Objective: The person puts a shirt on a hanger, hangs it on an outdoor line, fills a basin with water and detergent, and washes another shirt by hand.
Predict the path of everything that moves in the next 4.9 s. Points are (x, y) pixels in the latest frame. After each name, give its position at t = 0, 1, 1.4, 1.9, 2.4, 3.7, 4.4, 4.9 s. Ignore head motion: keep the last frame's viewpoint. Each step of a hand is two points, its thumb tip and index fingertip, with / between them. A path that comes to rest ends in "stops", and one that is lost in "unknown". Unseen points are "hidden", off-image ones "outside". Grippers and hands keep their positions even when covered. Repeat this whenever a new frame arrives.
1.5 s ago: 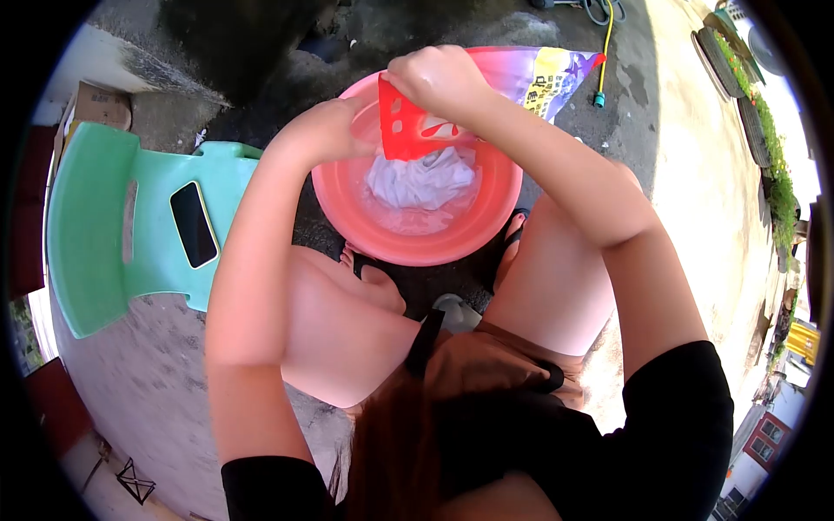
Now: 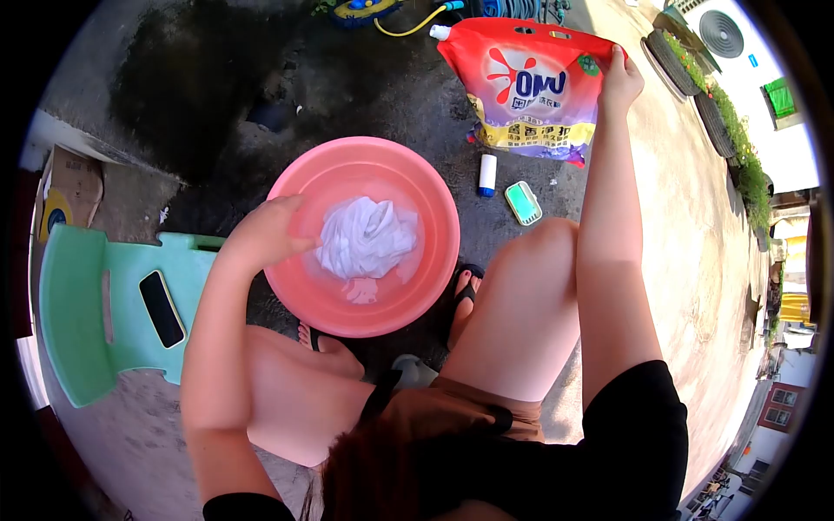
red OMO detergent pouch: (528, 89) (571, 150) (571, 148) (573, 155) (577, 158) (568, 159) stops
white shirt: (366, 237) (366, 237) (366, 237) (366, 237) (366, 237) (361, 239) (355, 249) (331, 250)
left hand: (312, 245)/(301, 200) (311, 267)/(299, 219) (314, 275)/(304, 225) (325, 275)/(311, 228) (318, 274)/(304, 228) (289, 284)/(279, 256) (275, 286)/(265, 260) (269, 287)/(260, 260)
right hand: (616, 49)/(607, 48) (644, 177)/(642, 180) (630, 175)/(638, 172) (587, 132)/(587, 119) (601, 140)/(609, 144) (390, 225)/(382, 218) (369, 277)/(379, 265) (340, 167)/(334, 166)

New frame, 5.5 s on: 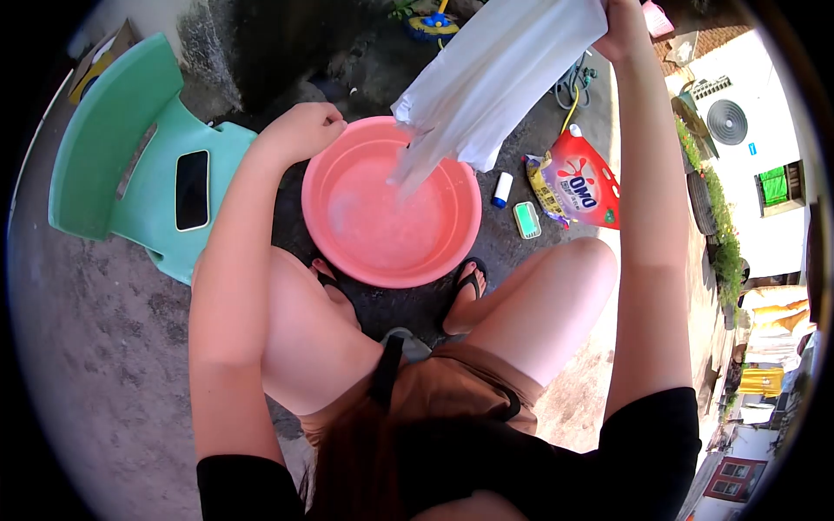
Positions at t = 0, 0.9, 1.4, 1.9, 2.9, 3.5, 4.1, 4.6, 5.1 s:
white shirt: (493, 81) (487, 177) (528, 147) (544, 112) (399, 187) (399, 174) (412, 187) (500, 103) (456, 152)
left hand: (342, 127)/(338, 122) (392, 172)/(409, 169) (399, 54)/(401, 46) outside (368, 218)/(372, 210) (376, 218)/(379, 207) (366, 232)/(367, 222) (397, 42)/(400, 39) unknown
right hand: outside (522, 141)/(524, 141) (560, 95)/(547, 86) (581, 60)/(564, 46) (412, 225)/(412, 219) (412, 210)/(412, 198) (430, 233)/(426, 231) (521, 78)/(509, 58) unknown

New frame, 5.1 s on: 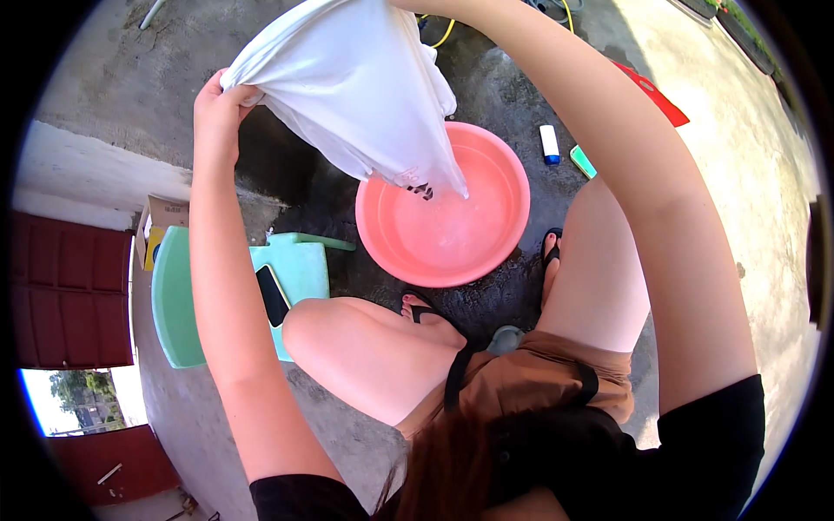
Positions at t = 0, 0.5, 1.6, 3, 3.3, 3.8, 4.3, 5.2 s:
white shirt: (426, 174) (444, 206) (444, 206) (450, 205) (454, 208) (412, 194) (400, 209) (428, 177)

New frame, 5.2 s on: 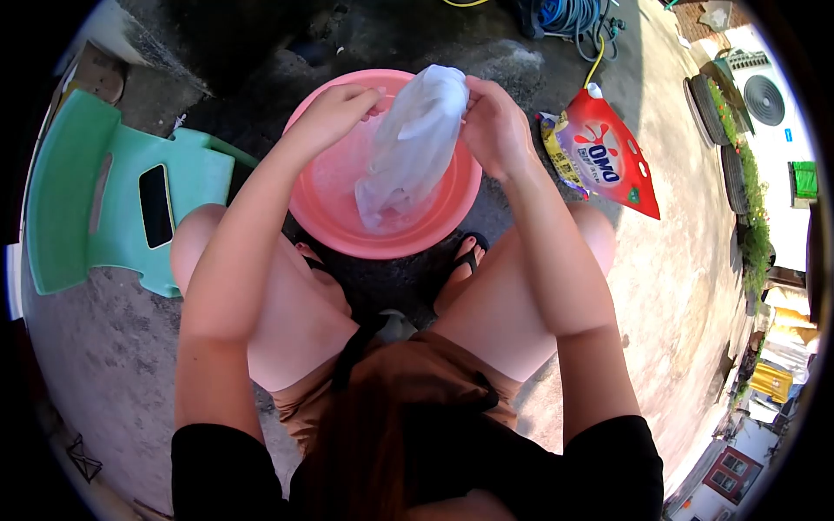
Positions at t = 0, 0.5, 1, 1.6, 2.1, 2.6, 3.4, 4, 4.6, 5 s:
white shirt: (414, 146) (398, 132) (332, 128) (351, 139) (351, 140) (351, 134) (409, 147) (385, 133) (371, 112) (392, 103)
left hand: (378, 96)/(377, 105) (361, 65)/(377, 72) (262, 40)/(282, 40) (311, 46)/(337, 50) (292, 46)/(319, 44) (272, 43)/(295, 42) (367, 99)/(363, 101) (358, 64)/(371, 77) (289, 45)/(306, 52) (287, 42)/(294, 52)
right hand: (471, 79)/(439, 80) (438, 107)/(423, 107) (429, 136)/(428, 132) (377, 181)/(375, 172) (385, 152)/(376, 153) (399, 138)/(400, 143) (469, 84)/(448, 91) (412, 143)/(408, 112) (462, 86)/(454, 87) (492, 68)/(480, 67)

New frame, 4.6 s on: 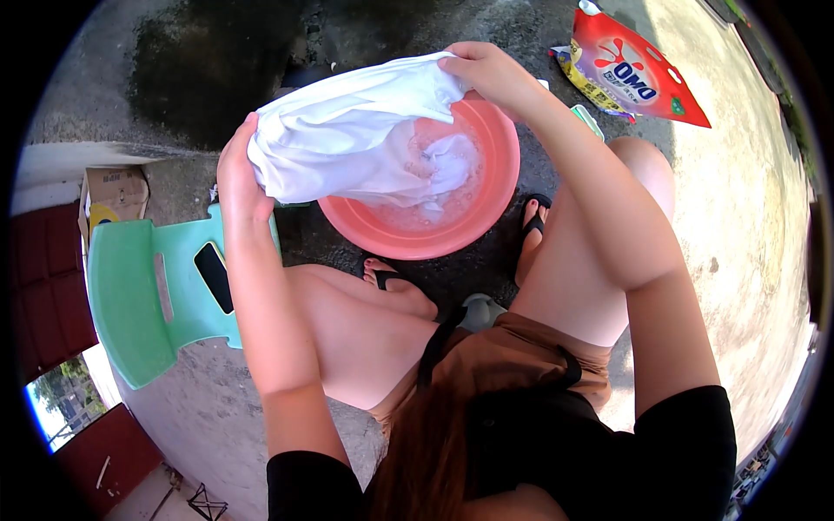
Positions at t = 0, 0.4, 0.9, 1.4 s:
white shirt: (362, 133) (376, 117) (374, 126) (367, 159)
left hand: (252, 114)/(274, 108) (247, 113)/(263, 113) (245, 113)/(265, 110) (276, 109)/(298, 109)
right hand: (440, 66)/(436, 69) (457, 35)/(447, 38) (447, 37)/(442, 56) (424, 175)/(420, 151)

